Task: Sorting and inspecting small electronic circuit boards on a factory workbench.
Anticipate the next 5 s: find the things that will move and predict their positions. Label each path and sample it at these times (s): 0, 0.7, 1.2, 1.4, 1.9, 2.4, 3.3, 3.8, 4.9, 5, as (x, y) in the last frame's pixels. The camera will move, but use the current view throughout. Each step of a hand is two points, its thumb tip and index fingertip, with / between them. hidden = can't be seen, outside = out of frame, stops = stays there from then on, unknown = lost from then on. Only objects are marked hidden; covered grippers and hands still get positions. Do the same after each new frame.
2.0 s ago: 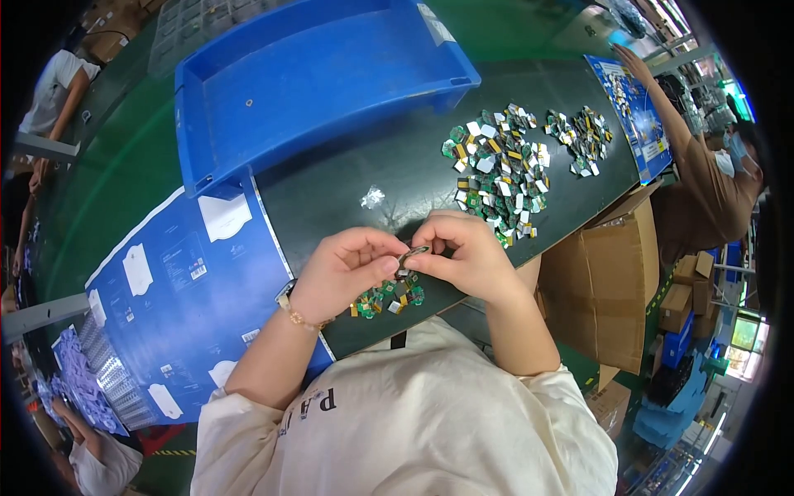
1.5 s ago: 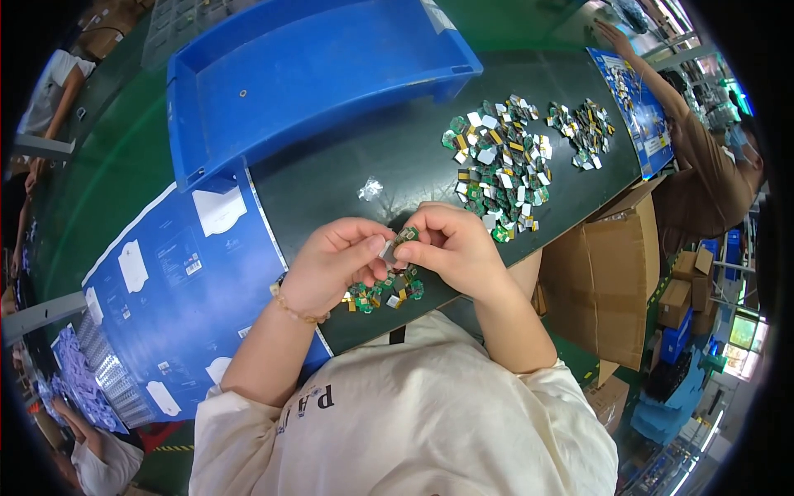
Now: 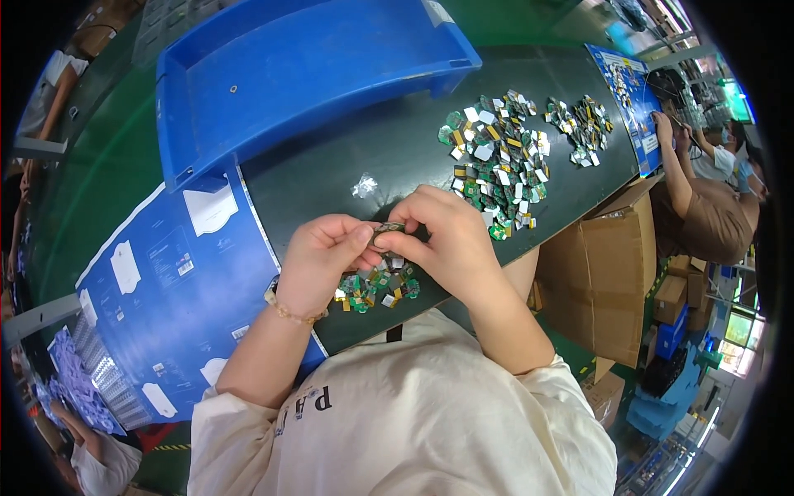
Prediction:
small green circuit board with battery: (386, 231) (356, 202) (359, 203) (363, 203) (359, 202) (315, 183) hidden hidden hidden hidden
small green circuit board with battery: hidden hidden hidden hidden hidden hidden hidden (488, 182) (371, 222) (371, 221)
left hand: (365, 227)/(376, 234) (335, 215)/(351, 208) (346, 220)/(355, 210) (351, 220)/(360, 210) (352, 217)/(353, 200) (303, 196)/(308, 179) (363, 243)/(363, 251) (387, 250)/(389, 251) (366, 243)/(372, 229) (367, 243)/(372, 229)
right hand: (384, 241)/(403, 224) (375, 233)/(381, 224) (380, 218)/(388, 207) (385, 215)/(390, 207) (387, 220)/(390, 216) (377, 183)/(378, 173) (471, 191)/(477, 167) (490, 184)/(498, 177) (391, 227)/(389, 209) (390, 228)/(387, 212)

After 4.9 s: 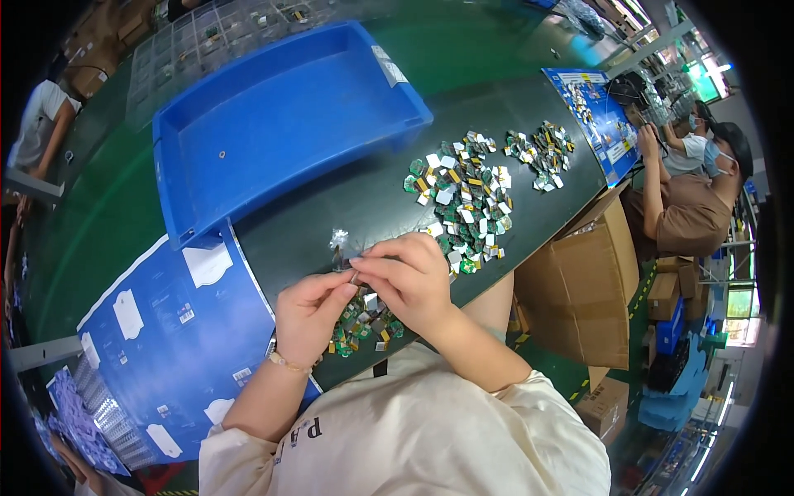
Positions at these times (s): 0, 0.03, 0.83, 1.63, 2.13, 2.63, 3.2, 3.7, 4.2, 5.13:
small green circuit board with battery: (349, 270) (349, 269) (326, 253) (360, 270) (357, 267) (374, 280) (384, 291) (385, 293) (379, 291) (376, 286)
left hand: (347, 289)/(351, 276) (347, 289)/(351, 276) (320, 268)/(321, 250) (360, 296)/(362, 270) (351, 278)/(346, 252) (352, 287)/(349, 251) (368, 306)/(375, 278) (362, 303)/(377, 294) (357, 290)/(374, 282) (353, 282)/(371, 276)
right hand: (366, 273)/(362, 258) (366, 274)/(361, 261) (348, 201)/(356, 199) (364, 249)/(350, 246) (379, 270)/(367, 264) (385, 282)/(387, 279) (389, 296)/(396, 289) (386, 302)/(390, 298) (381, 296)/(391, 292) (379, 291)/(392, 286)

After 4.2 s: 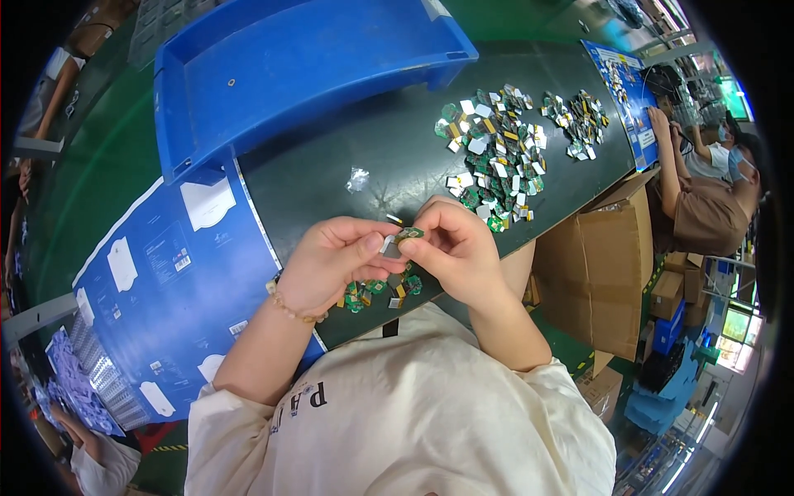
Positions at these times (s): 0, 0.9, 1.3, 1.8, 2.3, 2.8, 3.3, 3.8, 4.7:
small green circuit board with battery: (401, 241) (398, 235) (395, 230) (398, 231) (394, 223) (385, 213) (390, 221) (385, 217) (365, 202)
left hand: (376, 237)/(395, 230) (371, 228)/(392, 223) (369, 225)/(387, 220) (363, 221)/(385, 226) (378, 245)/(385, 234) (364, 225)/(375, 209) (375, 238)/(382, 217) (371, 232)/(375, 213) (353, 217)/(359, 199)
right hand: (403, 246)/(414, 243) (401, 240)/(416, 236) (396, 236)/(412, 233) (398, 234)/(416, 231) (393, 229)/(411, 207) (393, 227)/(403, 217) (397, 222)/(407, 218) (393, 216)/(402, 214) (384, 223)/(380, 206)

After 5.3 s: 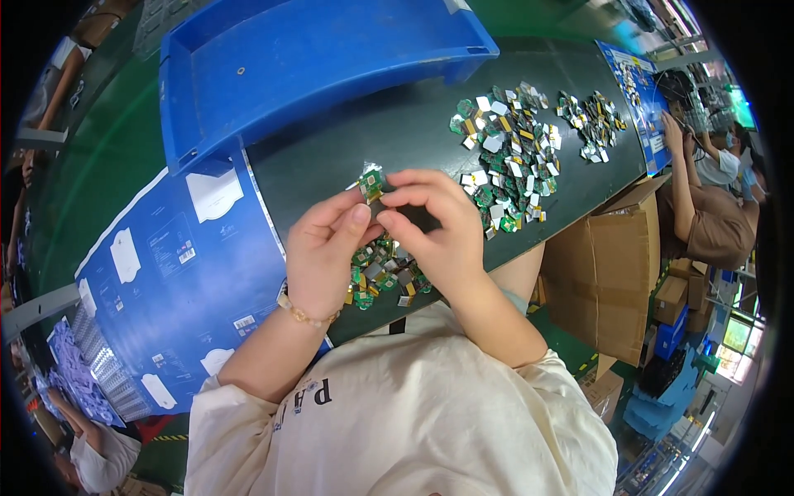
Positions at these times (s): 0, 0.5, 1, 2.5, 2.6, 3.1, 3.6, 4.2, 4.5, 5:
small green circuit board with battery: (372, 191) (313, 171) (389, 219) hidden hidden hidden hidden hidden hidden hidden
small green circuit board with battery: hidden hidden hidden (389, 209) (388, 210) (392, 209) (396, 209) (402, 212) (376, 194) (373, 188)
left hand: (360, 210)/(366, 188) (292, 187)/(312, 165) (379, 228)/(373, 229) (388, 234)/(387, 226) (389, 236)/(388, 229) (387, 229)/(391, 210) (391, 229)/(397, 209) (393, 236)/(397, 218) (372, 215)/(377, 197) (363, 209)/(370, 190)
right hand: (388, 216)/(391, 197) (383, 168)/(386, 160) (453, 179)/(456, 164) (399, 222)/(396, 203) (400, 222)/(398, 204) (407, 220)/(406, 200) (412, 217)/(418, 209) (416, 221)/(428, 216) (416, 229)/(434, 223) (450, 88)/(445, 71)

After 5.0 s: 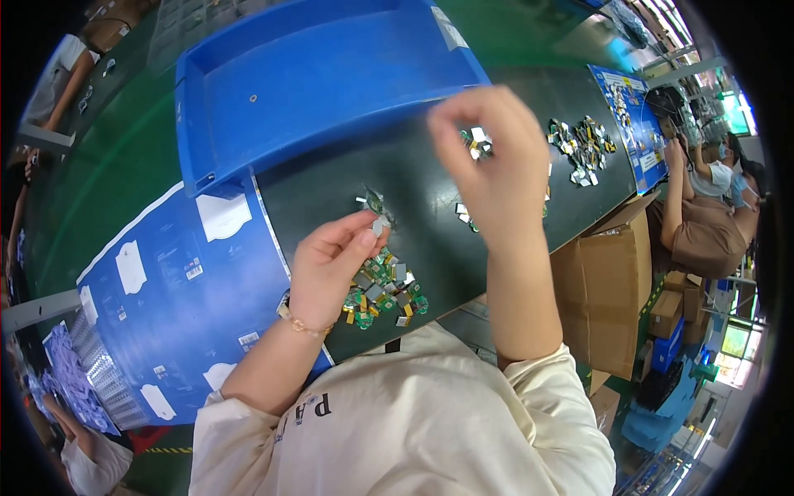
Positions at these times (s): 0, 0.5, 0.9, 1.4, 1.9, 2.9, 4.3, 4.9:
small green circuit board with battery: (376, 215) (405, 248) (411, 256) (415, 267) (403, 248) (398, 242) (398, 237) (388, 232)
left hand: (366, 234)/(373, 216) (390, 264)/(399, 241) (396, 271)/(400, 251) (392, 270)/(405, 259) (373, 248)/(394, 241) (368, 237)/(392, 230) (381, 255)/(389, 254) (374, 248)/(380, 232)
right hand: (448, 126)/(444, 110) (429, 239)/(418, 229) (418, 266)/(422, 257) (413, 280)/(425, 273) (400, 261)/(418, 257) (395, 252)/(419, 248) (399, 252)/(413, 234) (402, 237)/(409, 232)

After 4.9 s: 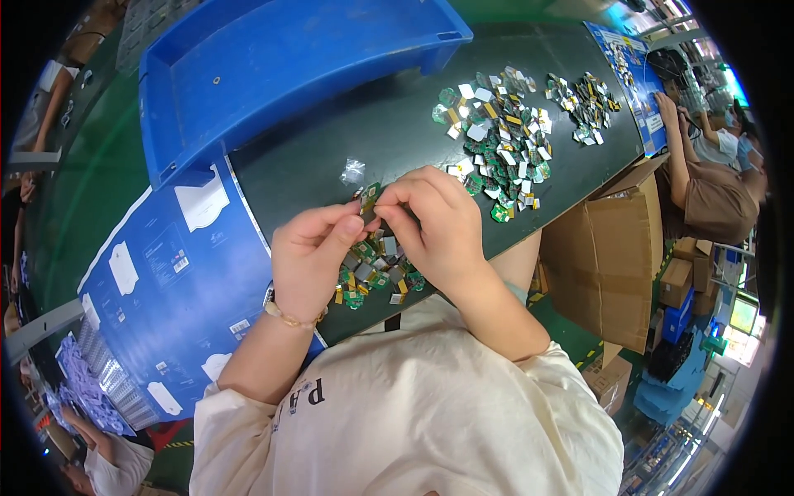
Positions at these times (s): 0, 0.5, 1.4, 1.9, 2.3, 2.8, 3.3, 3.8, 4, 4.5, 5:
small green circuit board with battery: (370, 203) (341, 187) (389, 242) hidden hidden hidden hidden hidden hidden hidden hidden
small green circuit board with battery: hidden hidden (467, 170) (452, 176) (346, 201) (368, 212) (362, 215) (367, 210) (342, 203) (346, 184) (384, 230)
left hand: (355, 222)/(362, 204) (330, 205)/(337, 184) (374, 234)/(374, 229) (369, 232)/(377, 233) (352, 223)/(353, 223) (360, 228)/(367, 216) (358, 227)/(368, 219) (353, 220)/(365, 205) (328, 208)/(345, 190) (343, 210)/(351, 190) (366, 228)/(383, 228)
right hand: (385, 208)/(391, 202) (389, 197)/(396, 193) (481, 174)/(474, 160) (459, 190)/(464, 178) (373, 231)/(350, 204) (377, 235)/(377, 220) (377, 239)/(371, 216) (373, 236)/(378, 220) (386, 240)/(396, 237) (400, 155)/(387, 140) (409, 229)/(391, 213)

